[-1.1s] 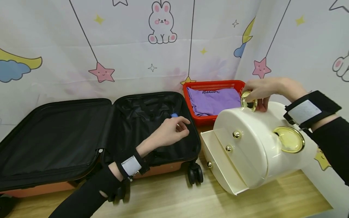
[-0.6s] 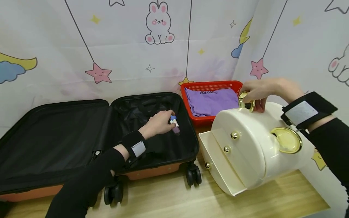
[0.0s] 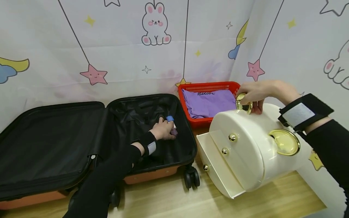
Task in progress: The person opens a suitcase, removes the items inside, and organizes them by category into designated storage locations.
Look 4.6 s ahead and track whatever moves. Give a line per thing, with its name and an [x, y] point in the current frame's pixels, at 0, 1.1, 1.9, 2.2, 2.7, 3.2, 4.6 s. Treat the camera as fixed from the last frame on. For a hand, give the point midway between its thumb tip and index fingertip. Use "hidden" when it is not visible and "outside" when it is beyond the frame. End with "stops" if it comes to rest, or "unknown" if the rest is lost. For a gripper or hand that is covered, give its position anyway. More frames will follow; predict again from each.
small purple bottle: [174, 131] [178, 127] [216, 164] [219, 165] stops
small white tube with blue cap: [171, 121] [171, 121] [171, 121] [171, 121] [171, 121] [171, 121] [189, 120]
left hand: [171, 133] [176, 122] [209, 161] [212, 165] [205, 135] [171, 111] [189, 113]

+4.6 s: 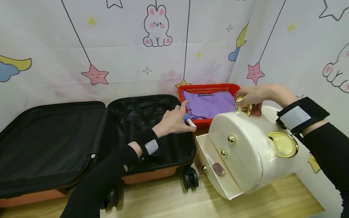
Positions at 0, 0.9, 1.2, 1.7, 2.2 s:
small white tube with blue cap: [189, 121] [219, 175] [221, 175] hidden hidden
left hand: [189, 114] [214, 176] [217, 176] [217, 177] unknown

